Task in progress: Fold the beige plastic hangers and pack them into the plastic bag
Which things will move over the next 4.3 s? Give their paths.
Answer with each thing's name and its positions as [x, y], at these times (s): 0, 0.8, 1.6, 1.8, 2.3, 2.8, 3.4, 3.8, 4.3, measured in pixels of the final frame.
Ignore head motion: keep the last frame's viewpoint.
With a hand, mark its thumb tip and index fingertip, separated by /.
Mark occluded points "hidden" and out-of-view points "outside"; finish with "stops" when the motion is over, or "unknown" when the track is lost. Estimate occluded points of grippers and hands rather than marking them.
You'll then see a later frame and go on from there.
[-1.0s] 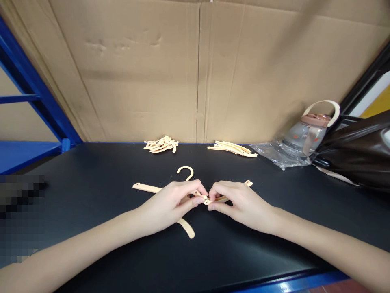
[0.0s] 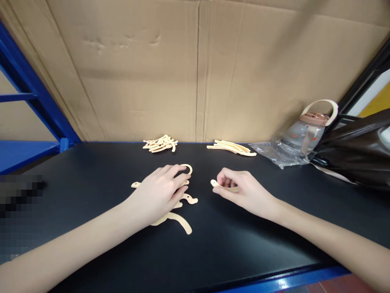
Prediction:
beige plastic hanger arm: [233, 189] [233, 190] [229, 198] [229, 197] [227, 197] [225, 198] [226, 201] stops
beige hanger half with hook: [171, 186] [167, 172] [185, 191] [182, 194] [186, 199] [186, 206] [189, 209] stops
left hand: [186, 185]/[190, 183] [175, 173]/[187, 168] [203, 182]/[197, 182] [202, 178]/[186, 172] [206, 191]/[205, 184] [206, 199]/[208, 196] [206, 207]/[208, 204] stops
right hand: [215, 188]/[223, 190] [214, 191]/[223, 192] [210, 202]/[217, 202] [209, 203]/[217, 203] [208, 204]/[215, 204] [208, 206]/[212, 207] [208, 209]/[209, 208] [207, 211]/[207, 210] [206, 213]/[207, 213]

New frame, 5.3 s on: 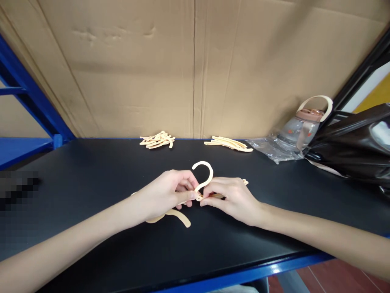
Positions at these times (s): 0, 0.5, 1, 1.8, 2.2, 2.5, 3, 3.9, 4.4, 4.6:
beige plastic hanger arm: [220, 195] [218, 196] [218, 194] [218, 191] [215, 191] [218, 196] [219, 197] [227, 188] [250, 195] [258, 194]
beige hanger half with hook: [185, 198] [183, 201] [184, 197] [181, 184] [182, 184] [181, 185] [183, 181] [196, 182] [209, 190] [208, 191]
left hand: [204, 198]/[198, 195] [201, 200]/[195, 197] [201, 199]/[196, 196] [197, 180]/[192, 181] [198, 176]/[194, 176] [195, 173]/[193, 175] [194, 177]/[198, 166] [194, 189]/[177, 197] [197, 196]/[190, 200] [200, 196]/[190, 200]
right hand: [201, 202]/[206, 204] [200, 204]/[205, 205] [200, 200]/[205, 202] [208, 193]/[210, 192] [211, 183]/[213, 187] [209, 200]/[200, 188] [210, 201]/[199, 184] [215, 185]/[221, 186] [209, 195]/[203, 195] [209, 190]/[207, 195]

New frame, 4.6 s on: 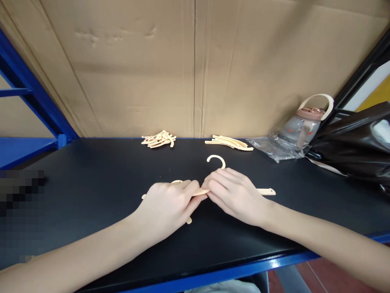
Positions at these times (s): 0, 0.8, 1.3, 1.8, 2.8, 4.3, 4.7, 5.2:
beige plastic hanger arm: [257, 191] [263, 196] [266, 196] [265, 195] [268, 194] [258, 184] [254, 183] [259, 186]
beige hanger half with hook: [208, 189] [213, 193] [216, 191] [216, 189] [217, 188] [218, 183] stops
curved beige hanger piece: [172, 185] [169, 187] [167, 188] [165, 187] [168, 186] [168, 197] stops
left hand: [201, 193]/[191, 198] [197, 197]/[181, 200] [185, 187]/[185, 186] [174, 180]/[175, 186] [185, 174]/[186, 178] [195, 184]/[196, 191] [195, 187]/[190, 196] [194, 192]/[196, 191]
right hand: [209, 188]/[208, 192] [204, 199]/[202, 196] [207, 195]/[205, 195] [208, 193]/[205, 192] [209, 191]/[206, 192] stops

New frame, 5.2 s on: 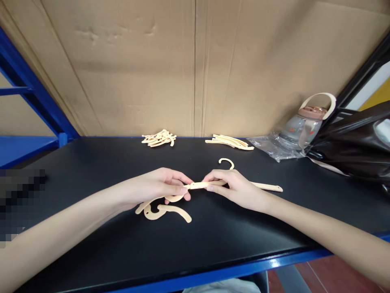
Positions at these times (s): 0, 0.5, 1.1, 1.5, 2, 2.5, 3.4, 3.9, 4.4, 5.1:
beige plastic hanger arm: [259, 186] [259, 186] [255, 184] [250, 182] [251, 183] [248, 181] [244, 177] [238, 173] [236, 170] [232, 168]
beige hanger half with hook: [218, 183] [217, 185] [216, 184] [213, 187] stops
left hand: [193, 191]/[196, 190] [196, 187]/[186, 196] [193, 186]/[195, 201] [195, 190]/[191, 208] [194, 191]/[184, 207] [192, 192]/[191, 210] [192, 199]/[196, 215] [190, 198]/[196, 215] [189, 198]/[196, 215] [188, 194]/[196, 212]
right hand: [207, 187]/[204, 188] [207, 189]/[203, 189] [208, 189]/[203, 191] [205, 195]/[200, 196] [205, 194]/[205, 196] [206, 196]/[208, 196] [204, 198]/[208, 196] stops

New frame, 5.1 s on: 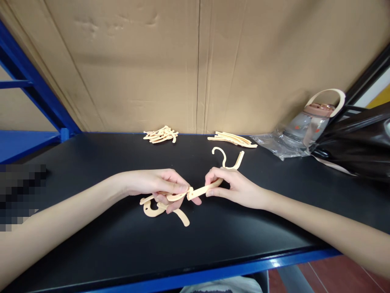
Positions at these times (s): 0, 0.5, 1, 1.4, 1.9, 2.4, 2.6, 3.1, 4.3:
beige plastic hanger arm: [236, 164] [234, 163] [242, 168] [249, 174] [252, 176] [253, 176] [252, 176] [256, 179] [259, 180]
beige hanger half with hook: [215, 183] [215, 183] [216, 182] [216, 182] [217, 182] [217, 181] [217, 181] [217, 179] [219, 175]
curved beige hanger piece: [168, 197] [167, 196] [169, 196] [169, 196] [170, 194] [170, 192] [169, 191] [169, 191] [170, 187]
left hand: [191, 190]/[199, 209] [191, 191]/[199, 208] [193, 192]/[199, 206] [194, 191]/[197, 204] [194, 189]/[197, 201] [195, 182]/[195, 201] [198, 192]/[192, 203] [198, 191]/[180, 203] [196, 176]/[189, 183]
right hand: [205, 195]/[210, 192] [206, 194]/[210, 192] [205, 190]/[209, 191] [205, 189]/[211, 190] [205, 187]/[211, 188] [205, 185]/[215, 186] [205, 185]/[215, 187] [206, 186]/[214, 188] [209, 181]/[213, 182]

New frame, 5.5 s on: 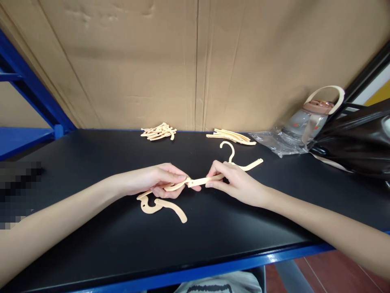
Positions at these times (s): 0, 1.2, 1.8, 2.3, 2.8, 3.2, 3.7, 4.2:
beige plastic hanger arm: [247, 168] [248, 170] [251, 173] [248, 170] [247, 169] [246, 169] [247, 170] [252, 175]
left hand: [191, 180]/[197, 195] [193, 183]/[197, 200] [193, 178]/[194, 199] [192, 183]/[192, 203] [192, 183]/[192, 204] [190, 184]/[192, 204] [190, 185]/[190, 205] [194, 187]/[186, 204]

